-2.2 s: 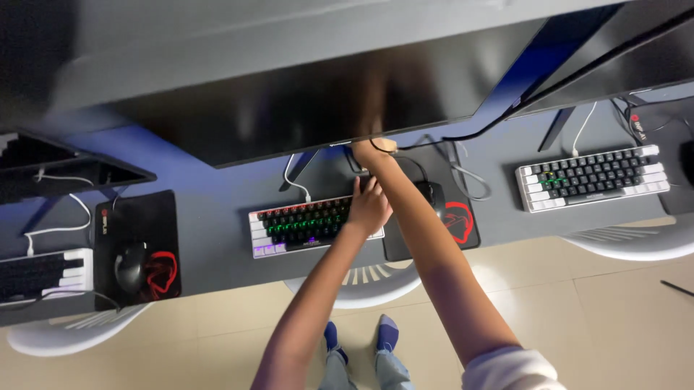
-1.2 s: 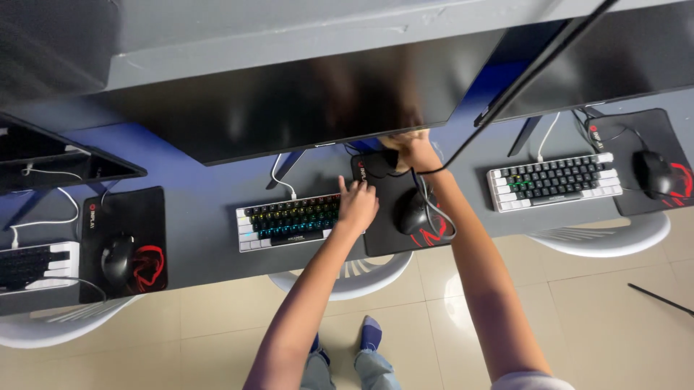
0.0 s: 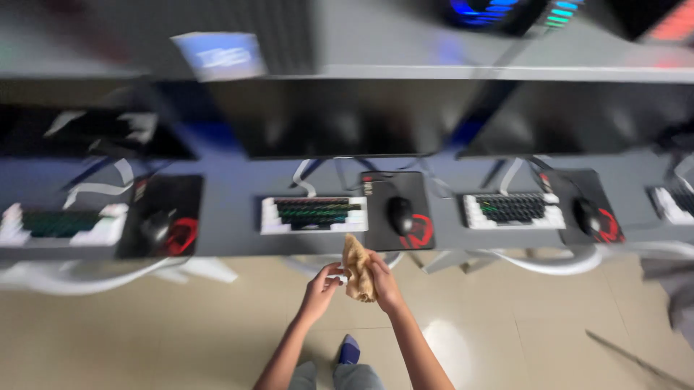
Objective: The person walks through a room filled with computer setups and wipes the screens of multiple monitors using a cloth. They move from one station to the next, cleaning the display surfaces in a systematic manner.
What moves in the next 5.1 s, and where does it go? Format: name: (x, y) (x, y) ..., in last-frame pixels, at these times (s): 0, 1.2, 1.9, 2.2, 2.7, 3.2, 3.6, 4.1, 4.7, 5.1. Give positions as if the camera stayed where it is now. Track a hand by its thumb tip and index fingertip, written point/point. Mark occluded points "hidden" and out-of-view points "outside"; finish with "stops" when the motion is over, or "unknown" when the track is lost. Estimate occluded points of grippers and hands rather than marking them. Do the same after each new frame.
tan cleaning cloth: (358, 270) (251, 237) (209, 183) (187, 139) (241, 212) (238, 228) (347, 251) (288, 277) (323, 273) (291, 200)
left hand: (337, 279)/(338, 262) (181, 254)/(188, 249) (167, 161)/(147, 129) (152, 161)/(139, 130) (201, 193)/(208, 189) (195, 213)/(205, 211) (249, 223)/(261, 224) (267, 222)/(279, 222) (237, 205)/(250, 205) (188, 203)/(196, 195)
right hand: (369, 259)/(359, 251) (259, 218)/(250, 211) (206, 170)/(209, 156) (185, 156)/(191, 134) (248, 200)/(241, 192) (253, 213)/(241, 213) (368, 262)/(361, 249) (307, 272)/(289, 258) (332, 269)/(337, 253) (305, 197)/(294, 187)

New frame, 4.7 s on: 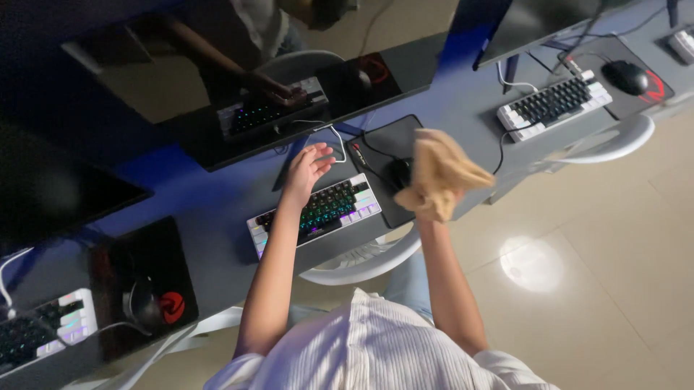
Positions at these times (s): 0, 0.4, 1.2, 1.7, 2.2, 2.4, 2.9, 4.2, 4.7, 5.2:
tan cleaning cloth: (439, 177) (348, 131) (261, 160) (175, 196) (213, 154) (173, 108) (31, 45) (250, 199) (290, 178) (307, 167)
left hand: (313, 150)/(323, 147) (253, 173)/(253, 165) (194, 181)/(192, 171) (164, 196)/(174, 182) (179, 170)/(193, 162) (116, 133)/(117, 116) (74, 77)/(4, 52) (224, 188)/(230, 184) (272, 216)/(260, 206) (290, 216)/(282, 208)
right hand: (450, 168)/(445, 152) (363, 122)/(347, 116) (272, 141)/(253, 138) (167, 185)/(153, 182) (200, 170)/(187, 155) (140, 126)/(118, 109) (87, 78)/(45, 37) (261, 199)/(244, 197) (289, 184)/(277, 179) (310, 172)/(310, 168)

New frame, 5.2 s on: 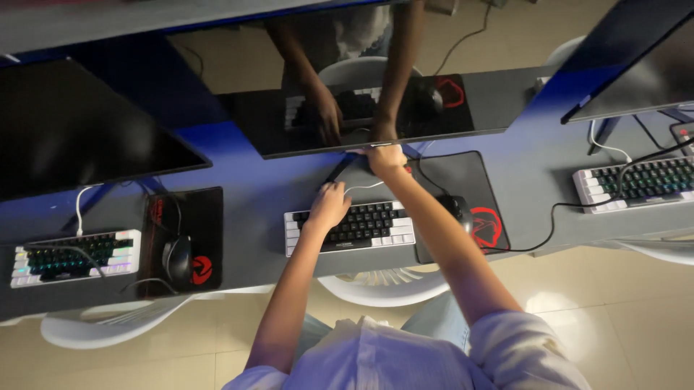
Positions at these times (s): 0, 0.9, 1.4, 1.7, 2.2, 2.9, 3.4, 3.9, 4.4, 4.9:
tan cleaning cloth: (377, 153) (409, 154) (435, 171) (423, 164) (418, 162) (365, 172) (291, 190) (246, 197) (241, 234) (282, 243)
left hand: (349, 197)/(344, 187) (385, 202)/(385, 185) (381, 202)/(381, 191) (386, 202)/(388, 194) (345, 186)/(347, 177) (267, 188)/(264, 176) (238, 192)/(245, 183) (216, 207)/(233, 193) (218, 246)/(227, 231) (287, 252)/(277, 237)
right hand: (379, 159)/(379, 154) (383, 157)/(385, 161) (448, 157)/(442, 150) (440, 151)/(428, 153) (422, 156)/(426, 151) (365, 165)/(369, 162) (292, 183)/(301, 172) (242, 196)/(244, 190) (243, 226)/(230, 220) (284, 237)/(270, 232)

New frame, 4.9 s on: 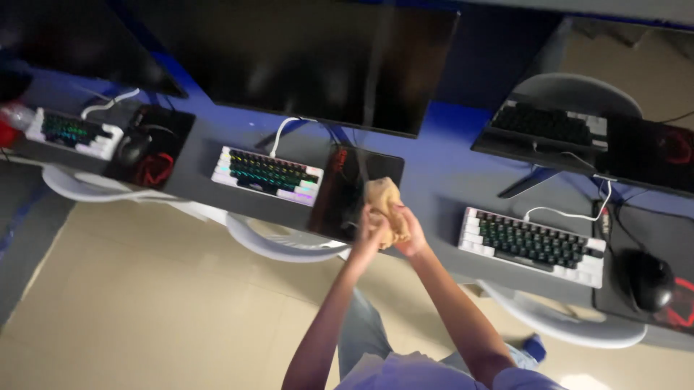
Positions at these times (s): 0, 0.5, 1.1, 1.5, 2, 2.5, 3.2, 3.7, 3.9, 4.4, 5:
tan cleaning cloth: (385, 211) (383, 215) (375, 202) (395, 97) (394, 156) (419, 170) (401, 201) (388, 254) (380, 197) (376, 163) (336, 153)
left hand: (385, 221)/(376, 206) (370, 218)/(369, 201) (356, 184)/(353, 169) (373, 143)/(369, 107) (350, 157)/(348, 150) (365, 174)/(366, 160) (384, 226)/(400, 212) (387, 195)/(378, 217) (389, 189)/(398, 203) (329, 141)/(338, 143) (314, 140)/(329, 138)
right hand: (396, 205)/(380, 197) (400, 219)/(390, 200) (388, 199)/(379, 186) (393, 98)/(411, 70) (399, 158)/(406, 139) (434, 172)/(424, 171) (426, 197)/(413, 192) (401, 236)/(390, 234) (404, 192)/(396, 184) (393, 163)/(383, 163) (354, 146)/(341, 138)

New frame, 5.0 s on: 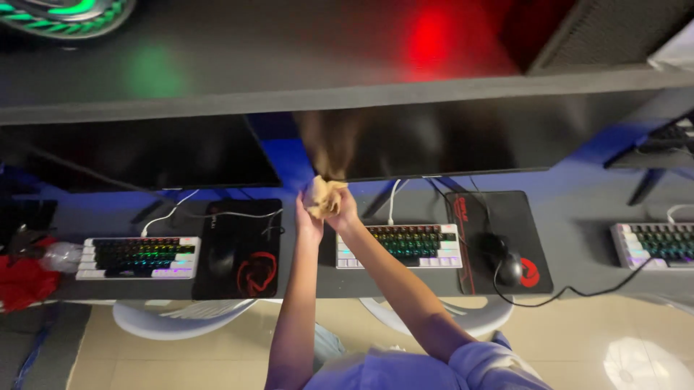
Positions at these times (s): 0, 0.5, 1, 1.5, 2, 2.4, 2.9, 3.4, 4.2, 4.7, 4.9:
tan cleaning cloth: (323, 196) (318, 194) (264, 123) (289, 97) (481, 72) (522, 123) (458, 173) (466, 170) (342, 167) (328, 188) (344, 185)
left hand: (298, 192)/(312, 184) (287, 200)/(300, 192) (253, 141)/(258, 122) (299, 101)/(281, 80) (493, 94)/(477, 62) (527, 151)/(531, 115) (369, 172)/(371, 169) (348, 176)/(354, 171) (314, 172)/(321, 162) (304, 182)/(309, 177) (312, 181)/(323, 174)
right hand: (339, 184)/(324, 180) (301, 210)/(293, 188) (265, 142)/(262, 120) (299, 122)/(295, 91) (463, 100)/(481, 60) (500, 142)/(508, 128) (444, 175)/(460, 166) (464, 165)/(471, 170) (336, 174)/(342, 166) (334, 177)/(325, 171) (357, 173)/(344, 170)

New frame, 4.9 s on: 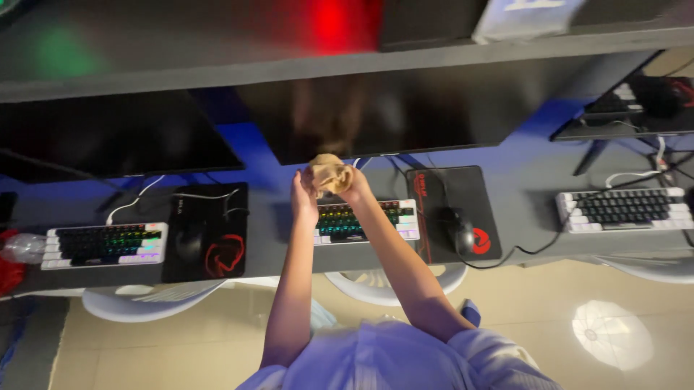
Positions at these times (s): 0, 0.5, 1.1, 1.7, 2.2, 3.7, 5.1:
tan cleaning cloth: (329, 175) (380, 182) (370, 211) (336, 207) (355, 186) (410, 187) (366, 201)
left hand: (296, 173)/(308, 165) (330, 181)/(339, 176) (315, 218)/(327, 208) (312, 229)/(313, 220) (312, 226)/(301, 217) (362, 211)/(362, 199) (369, 220)/(367, 218)
right hand: (341, 164)/(328, 160) (396, 174)/(382, 165) (391, 210)/(375, 201) (337, 221)/(324, 211) (350, 192)/(344, 185) (390, 200)/(399, 172) (376, 210)/(365, 189)

